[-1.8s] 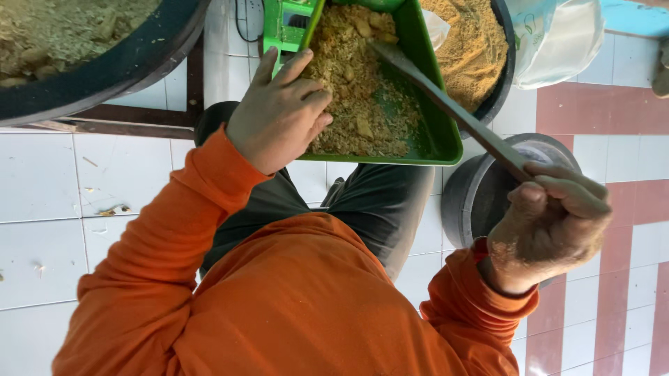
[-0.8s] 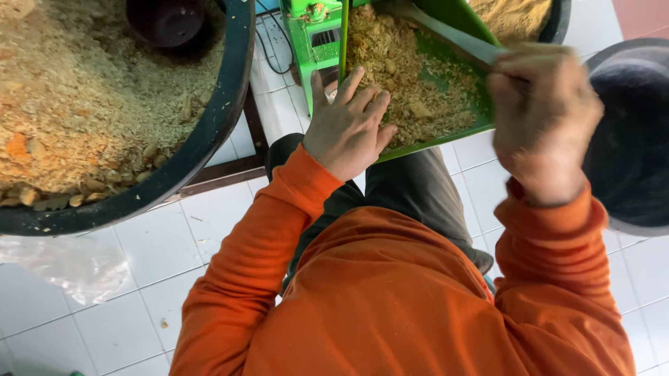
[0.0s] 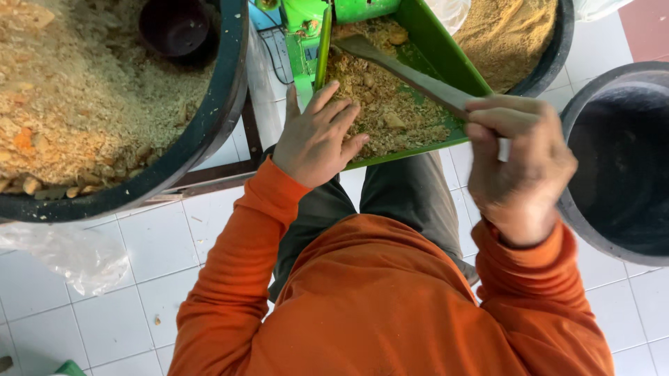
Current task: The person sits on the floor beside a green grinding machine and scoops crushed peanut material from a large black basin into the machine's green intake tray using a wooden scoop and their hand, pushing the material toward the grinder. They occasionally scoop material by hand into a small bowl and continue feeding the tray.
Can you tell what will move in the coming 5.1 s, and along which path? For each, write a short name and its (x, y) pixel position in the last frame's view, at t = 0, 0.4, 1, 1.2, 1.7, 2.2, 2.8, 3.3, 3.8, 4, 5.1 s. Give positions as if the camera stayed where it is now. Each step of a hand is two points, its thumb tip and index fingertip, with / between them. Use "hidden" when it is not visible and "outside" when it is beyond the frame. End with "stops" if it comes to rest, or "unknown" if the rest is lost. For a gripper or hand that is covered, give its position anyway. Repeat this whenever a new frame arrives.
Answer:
long wooden spatula: (426, 85) (500, 104) (454, 73) (469, 85) (446, 59) (432, 71) (481, 92) (413, 51) hidden hidden hidden
dark maroon plastic scoop bowl: (176, 26) (176, 26) (176, 26) (176, 26) (176, 26) (176, 26) (176, 26) (176, 26) (176, 26) (176, 26) (170, 13)
left hand: (363, 139)/(354, 107) (366, 119)/(346, 82) (361, 92)/(340, 67) (359, 88)/(337, 73) (350, 89)/(335, 72) (352, 82)/(335, 80) (352, 92)/(345, 79) (349, 111)/(334, 85) (192, 153)/(158, 146) (142, 125)/(100, 112) (167, 123)/(125, 111)
right hand: (461, 106)/(470, 109) (556, 137)/(572, 143) (491, 115)/(501, 112) (500, 121)/(512, 114) (493, 102)/(500, 96) (466, 108)/(471, 99) (610, 119)/(599, 118) (521, 100)/(522, 90) (256, 120)/(230, 93) (138, 42)/(114, 13) outside

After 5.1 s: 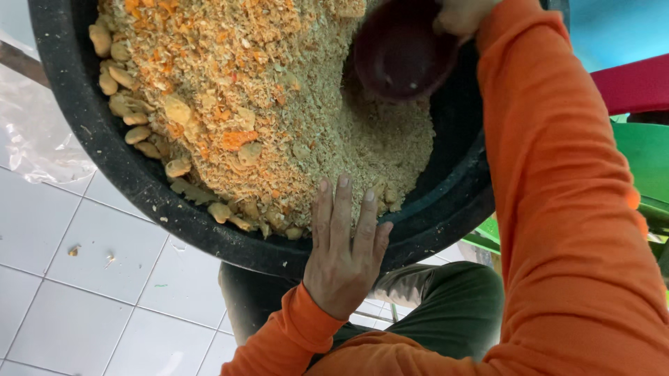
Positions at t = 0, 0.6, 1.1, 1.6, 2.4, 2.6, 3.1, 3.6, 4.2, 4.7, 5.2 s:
dark maroon plastic scoop bowl: (403, 50) (385, 32) (426, 38) (393, 21) (403, 35) (405, 77) (432, 65) (381, 13) (422, 75) (403, 57) (382, 38)
left hand: (387, 226)/(368, 191) (390, 223)/(370, 194) (390, 230)/(371, 199) (390, 228)/(369, 200) (391, 229)/(372, 202) (390, 231)/(372, 206) (393, 229)/(371, 202) (392, 228)/(371, 201) (393, 223)/(371, 193) (392, 225)/(367, 194) (392, 225)/(367, 197)
right hand: (434, 49)/(421, 19) (396, 51)/outside (461, 72)/(423, 31) (393, 46)/outside (420, 52)/(382, 13) (418, 97)/(407, 54) (442, 75)/(433, 35) (392, 32)/outside (423, 89)/(431, 42) unknown

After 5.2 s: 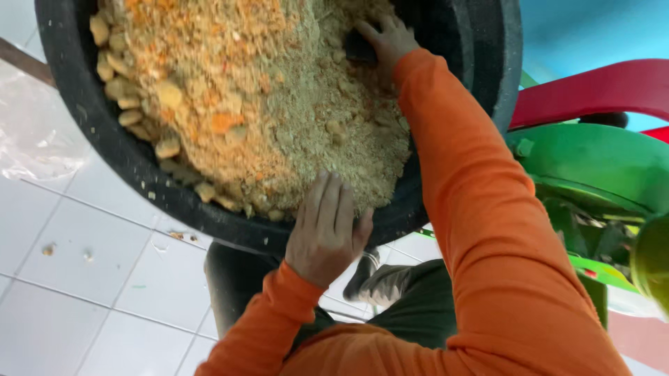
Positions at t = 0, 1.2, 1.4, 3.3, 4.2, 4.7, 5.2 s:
dark maroon plastic scoop bowl: (361, 45) (487, 179) (541, 290) outside outside (495, 248) (418, 167)
right hand: (364, 61)/(344, 5) (524, 161)/(471, 132) (605, 281)/(536, 228) outside outside (521, 346)/(532, 306) outside/(547, 355)

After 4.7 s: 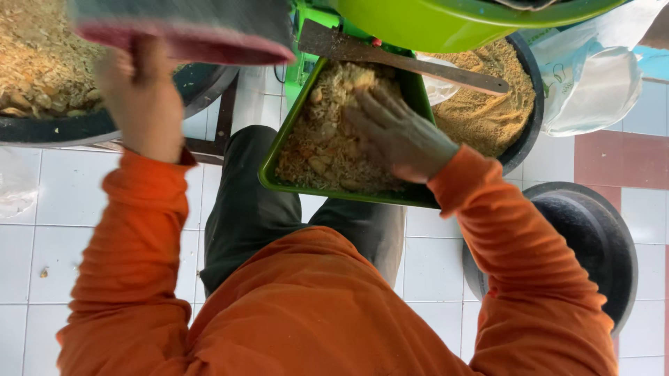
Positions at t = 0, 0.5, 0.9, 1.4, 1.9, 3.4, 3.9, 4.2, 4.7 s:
long wooden spatula: (402, 63) (402, 63) (402, 63) (402, 63) (422, 56) (436, 125) (420, 127) (451, 149) (427, 139)
dark maroon plastic scoop bowl: (188, 26) (148, 7) hidden hidden hidden outside stops
left hand: (150, 51)/(156, 70) outside (190, 8)/(191, 17) (326, 122)/(329, 90) (347, 155)/(332, 133) (362, 97)/(349, 78) (357, 102)/(337, 92) (354, 109)/(339, 98) (349, 109)/(326, 108)
right hand: (359, 150)/(348, 106) (375, 167)/(366, 139) (341, 144)/(339, 108) (433, 104)/(444, 103) (533, 67)/(529, 62) (484, 173)/(524, 188) (435, 166)/(461, 175) (482, 186)/(513, 201) (456, 180)/(488, 190)

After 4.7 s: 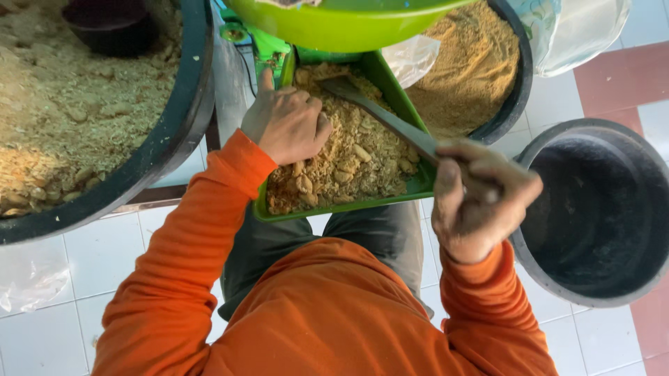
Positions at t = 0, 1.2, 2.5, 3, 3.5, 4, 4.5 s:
long wooden spatula: (406, 131) (416, 146) (416, 146) (396, 130) (415, 149) (412, 154) (381, 122)
left hand: (324, 118)/(302, 123) (320, 110)/(296, 120) (319, 106)/(308, 115) (321, 119)/(307, 126) (322, 111)/(307, 110) (320, 111)/(305, 109) (322, 112)/(302, 106)
right hand: (445, 166)/(481, 168) (451, 170)/(486, 182) (454, 166)/(487, 174) (417, 165)/(451, 169) (439, 171)/(472, 181) (447, 187)/(477, 198) (406, 170)/(431, 172)

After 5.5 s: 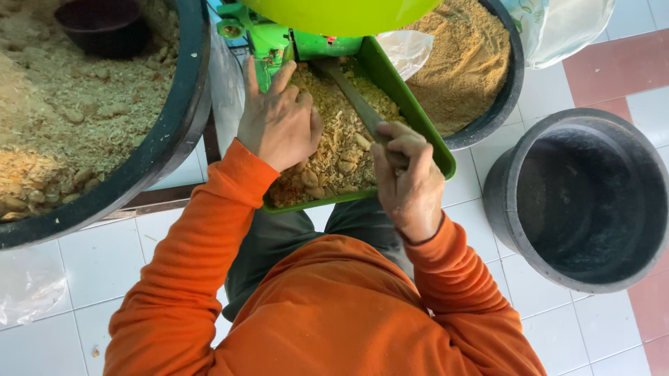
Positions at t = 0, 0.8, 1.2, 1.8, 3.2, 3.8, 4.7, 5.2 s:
long wooden spatula: (363, 108) (378, 112) (376, 108) (356, 131) (381, 117) (385, 118) (370, 128) (401, 135)
left hand: (315, 113)/(297, 109) (313, 124)/(299, 118) (314, 128)/(300, 114) (314, 130)/(298, 117) (311, 130)/(302, 109) (315, 120)/(296, 127) (317, 115)/(291, 124) (315, 116)/(288, 128)
right hand: (383, 153)/(407, 151) (408, 166)/(434, 165) (403, 146)/(424, 144) (386, 179)/(414, 181) (408, 151)/(426, 153) (405, 153)/(425, 157) (415, 171)/(444, 177) (421, 162)/(448, 168)

